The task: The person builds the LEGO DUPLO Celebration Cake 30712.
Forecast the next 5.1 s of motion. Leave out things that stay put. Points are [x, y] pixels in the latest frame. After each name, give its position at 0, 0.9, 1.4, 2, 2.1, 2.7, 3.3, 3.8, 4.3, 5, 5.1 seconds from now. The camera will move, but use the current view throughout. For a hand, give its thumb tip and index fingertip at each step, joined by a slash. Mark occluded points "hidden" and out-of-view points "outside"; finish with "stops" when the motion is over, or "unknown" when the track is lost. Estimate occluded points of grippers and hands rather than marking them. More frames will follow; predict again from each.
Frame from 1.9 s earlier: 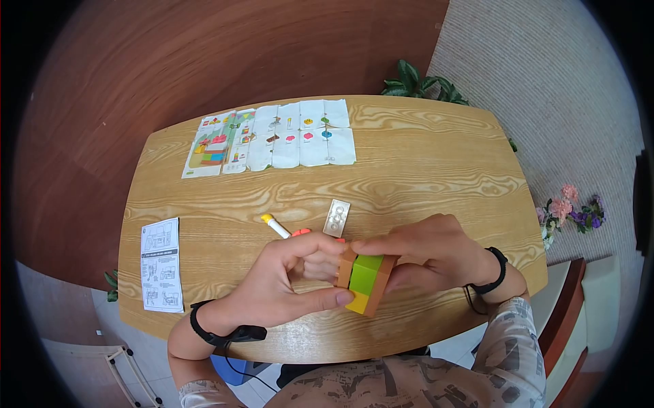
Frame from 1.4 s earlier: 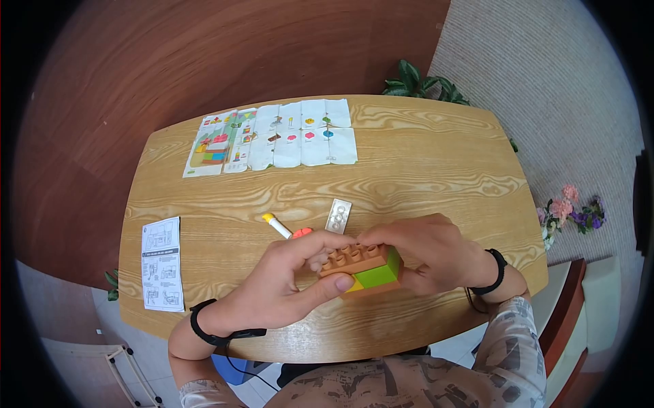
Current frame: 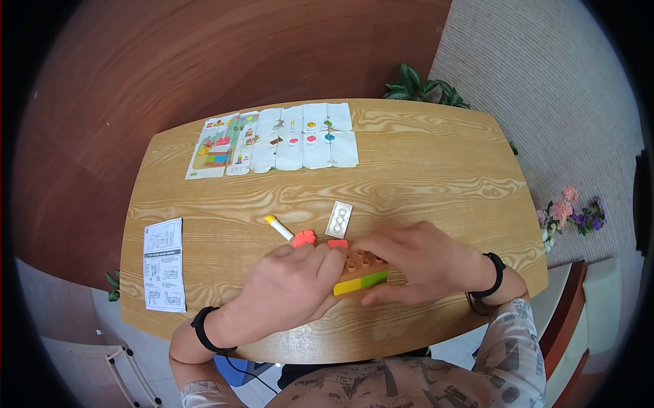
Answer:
white rounded brick: [339, 219] [339, 219] [339, 219] [339, 219] [339, 219] [339, 219] [339, 219] [344, 220] [341, 219] [349, 241] [351, 247]
blue square brick: hidden hidden [309, 263] hidden hidden hidden hidden hidden hidden [319, 260] [324, 267]
left hand: [331, 289]/[334, 259] [276, 273]/[286, 251] [300, 270]/[302, 251] [337, 269]/[325, 268] [330, 262]/[326, 255] [322, 267]/[322, 219] [317, 252]/[312, 243] [318, 260]/[317, 243] [323, 256]/[316, 247] [345, 269]/[318, 238] [346, 272]/[323, 240]
right hand: [366, 300]/[357, 252] [379, 285]/[384, 258] [375, 281]/[378, 251] [361, 286]/[362, 251] [365, 286]/[366, 256] [375, 279]/[372, 254] [356, 248]/[343, 211] [354, 239]/[340, 225] [360, 228]/[349, 222] [357, 243]/[352, 227] [356, 251]/[352, 234]

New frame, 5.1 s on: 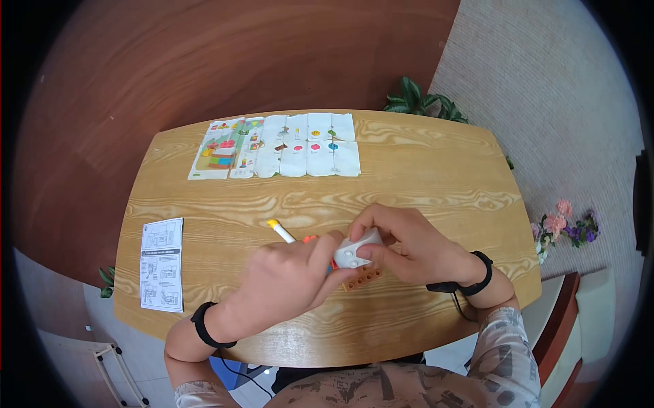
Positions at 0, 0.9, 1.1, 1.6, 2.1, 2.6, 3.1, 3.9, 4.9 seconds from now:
white rounded brick: [357, 250] [370, 271] [361, 274] [359, 275] [361, 275] [357, 277] [353, 274] hidden [354, 274]
blue square brick: [330, 269] hidden hidden hidden hidden hidden hidden [352, 287] [365, 265]
left hand: [351, 274]/[330, 243] [360, 296]/[356, 259] [353, 291]/[340, 265] [349, 291]/[329, 276] [350, 291]/[332, 274] [348, 290]/[331, 274] [341, 291]/[329, 271] [366, 298]/[356, 226] [331, 264]/[350, 229]
right hand: [361, 254]/[358, 238] [380, 285]/[379, 260] [375, 284]/[376, 264] [371, 286]/[369, 267] [369, 286]/[371, 268] [366, 288]/[362, 261] [362, 283]/[357, 255] [361, 287]/[356, 267] [363, 277]/[366, 250]

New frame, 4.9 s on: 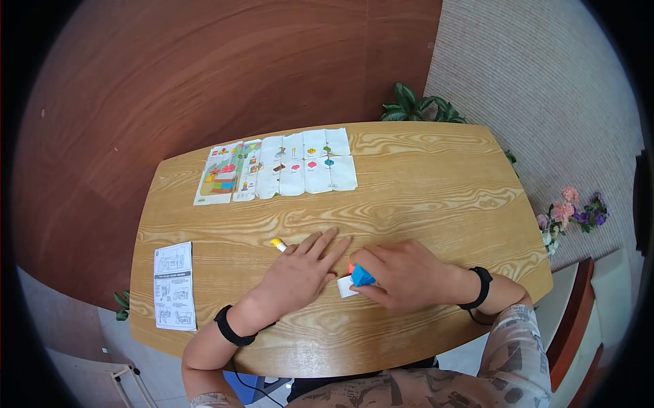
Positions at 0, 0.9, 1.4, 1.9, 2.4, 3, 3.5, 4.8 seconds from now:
white rounded brick: [348, 287] [352, 292] [354, 292] [363, 295] stops
blue square brick: [362, 276] [367, 289] [370, 288] [382, 270] [385, 288] [388, 277] [388, 276] [388, 294]
coral square brick: hidden [336, 268] [334, 263] [337, 277] [364, 317] [363, 313] [360, 312] [325, 290]
coral flower piece: hidden hidden hidden [337, 256] hidden hidden [360, 279] [351, 280]
left hand: [333, 277]/[348, 242] [335, 282]/[345, 264] [326, 278]/[341, 263] [342, 279]/[350, 259] [370, 326]/[379, 319] [364, 325]/[379, 315] [365, 324]/[375, 314] [355, 292]/[358, 277]
right hand: [361, 288]/[362, 262] [357, 291]/[364, 275] [359, 290]/[368, 271] [359, 287]/[360, 253] [364, 310]/[346, 290] [365, 300]/[351, 284] [367, 290]/[353, 277] [377, 285]/[354, 273]

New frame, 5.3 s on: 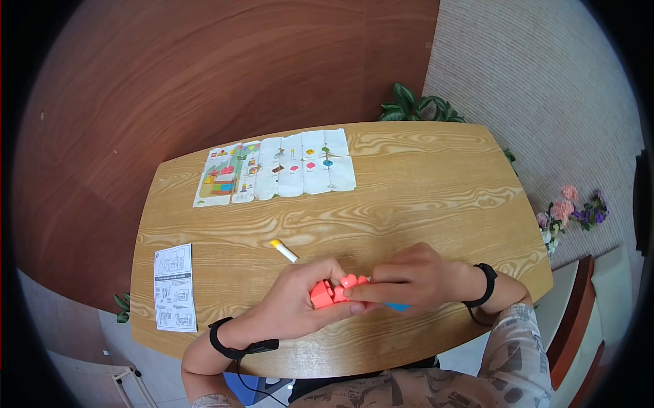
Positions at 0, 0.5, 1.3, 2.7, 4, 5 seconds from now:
coral square brick: [323, 296] [327, 296] [334, 297] [333, 283] [340, 290] [341, 281]
left hand: [359, 309]/[343, 291] [361, 316]/[351, 288] [359, 314]/[353, 286] [356, 311]/[354, 273] [353, 302]/[356, 273] [353, 298]/[346, 250]
right hand: [367, 307]/[350, 294] [372, 299]/[352, 286] [371, 296]/[349, 282] [375, 290]/[358, 274] stops

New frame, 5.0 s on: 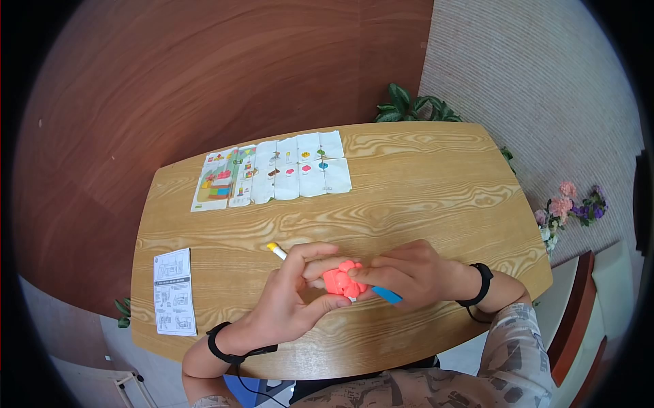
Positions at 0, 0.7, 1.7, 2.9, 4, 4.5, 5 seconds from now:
white rounded brick: hidden [353, 294] [347, 294] [357, 289] [354, 310] [354, 310] [351, 306]
blue square brick: [386, 295] [359, 279] hidden [388, 289] [372, 316] [372, 315] [373, 305]
coral square brick: [335, 283] [310, 271] hidden hidden hidden hidden hidden
coral flower piece: [352, 278] [317, 267] hidden [286, 271] stops
left hand: [348, 300]/[340, 252] [313, 282]/[316, 254] [291, 284]/[308, 266] [353, 310]/[355, 265] [354, 328]/[350, 265] [358, 328]/[354, 266] [353, 321]/[350, 267]
right hand: [372, 288]/[354, 273] [354, 286]/[354, 266] [352, 307]/[359, 283] [359, 311]/[351, 274] [365, 308]/[349, 295] [360, 314]/[347, 294] [357, 317]/[346, 283]

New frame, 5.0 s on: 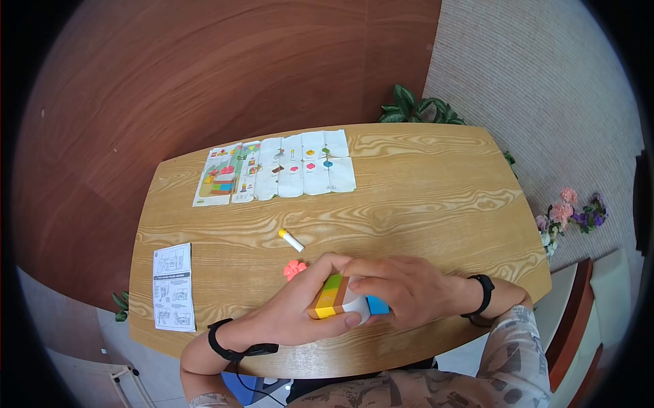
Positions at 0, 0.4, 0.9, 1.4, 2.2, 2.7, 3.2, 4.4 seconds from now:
brown, yellow and green brick stack: [328, 298] [324, 300] [324, 296] [327, 299] [332, 300] [345, 284] hidden hidden
white rounded brick: [355, 305] [351, 306] [351, 303] [353, 305] [358, 305] [353, 280] stops
blue square brick: [377, 305] [380, 306] [381, 301] [379, 308] [379, 309] [365, 277] [361, 281] [361, 281]
left hand: [357, 320]/[355, 267] [354, 330]/[353, 267] [352, 323]/[358, 264] [354, 323]/[360, 269] [362, 318]/[355, 257] [346, 298]/[340, 245] [330, 301]/[330, 259] [336, 304]/[341, 268]
right hand: [360, 317]/[351, 283] [368, 325]/[353, 293] [369, 312]/[360, 286] [367, 317]/[357, 292] [369, 302]/[357, 284] [371, 289]/[367, 268] [367, 264]/[362, 227] [378, 273]/[357, 268]

